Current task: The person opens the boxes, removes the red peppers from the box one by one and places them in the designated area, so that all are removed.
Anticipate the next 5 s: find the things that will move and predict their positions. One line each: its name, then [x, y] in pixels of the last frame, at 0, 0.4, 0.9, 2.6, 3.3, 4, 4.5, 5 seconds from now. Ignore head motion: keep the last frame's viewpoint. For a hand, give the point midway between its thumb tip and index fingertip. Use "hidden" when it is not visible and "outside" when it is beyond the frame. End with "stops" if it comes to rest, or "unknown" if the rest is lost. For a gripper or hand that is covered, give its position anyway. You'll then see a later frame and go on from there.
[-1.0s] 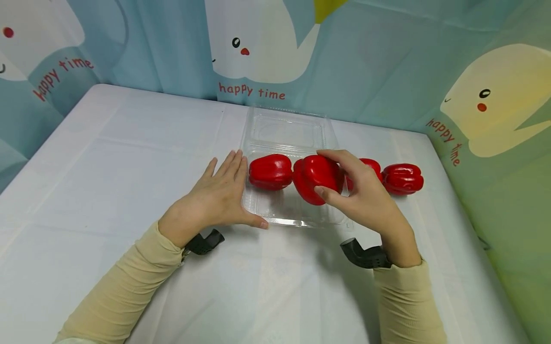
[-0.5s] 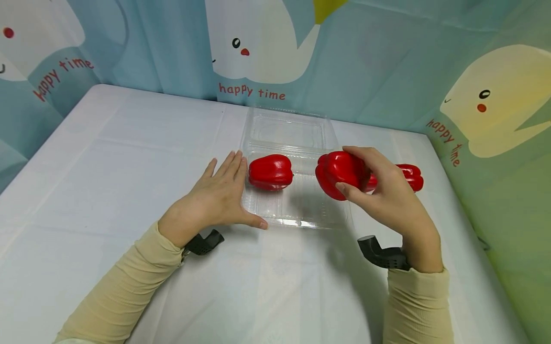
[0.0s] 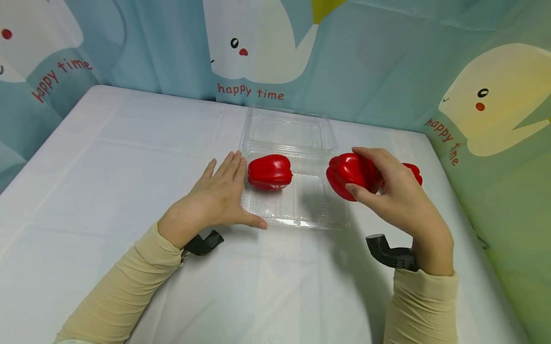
large red bell pepper: [352, 177] [363, 178] [373, 182] [365, 213] stops
right hand: [362, 170] [370, 171] [381, 173] [360, 210] [362, 191] [319, 179] [290, 176] [282, 177]

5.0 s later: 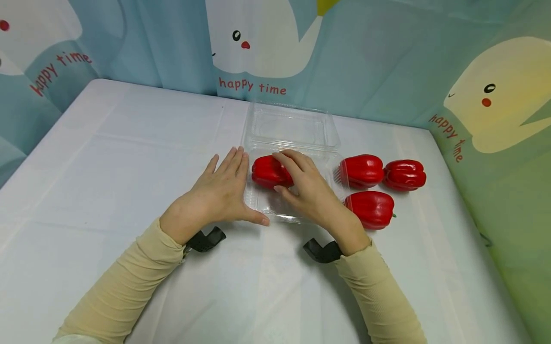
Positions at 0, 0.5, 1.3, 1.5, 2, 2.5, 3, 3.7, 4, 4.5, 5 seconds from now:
red bell pepper: [274, 171] [282, 181] [293, 184] [299, 180] [321, 173] [347, 169] [372, 168] [409, 174] [416, 181] [418, 193] [414, 205]
right hand: [284, 173] [294, 181] [299, 182] [307, 178] [332, 172] [357, 168] [381, 166] [416, 171] [427, 178] [426, 190] [420, 203]

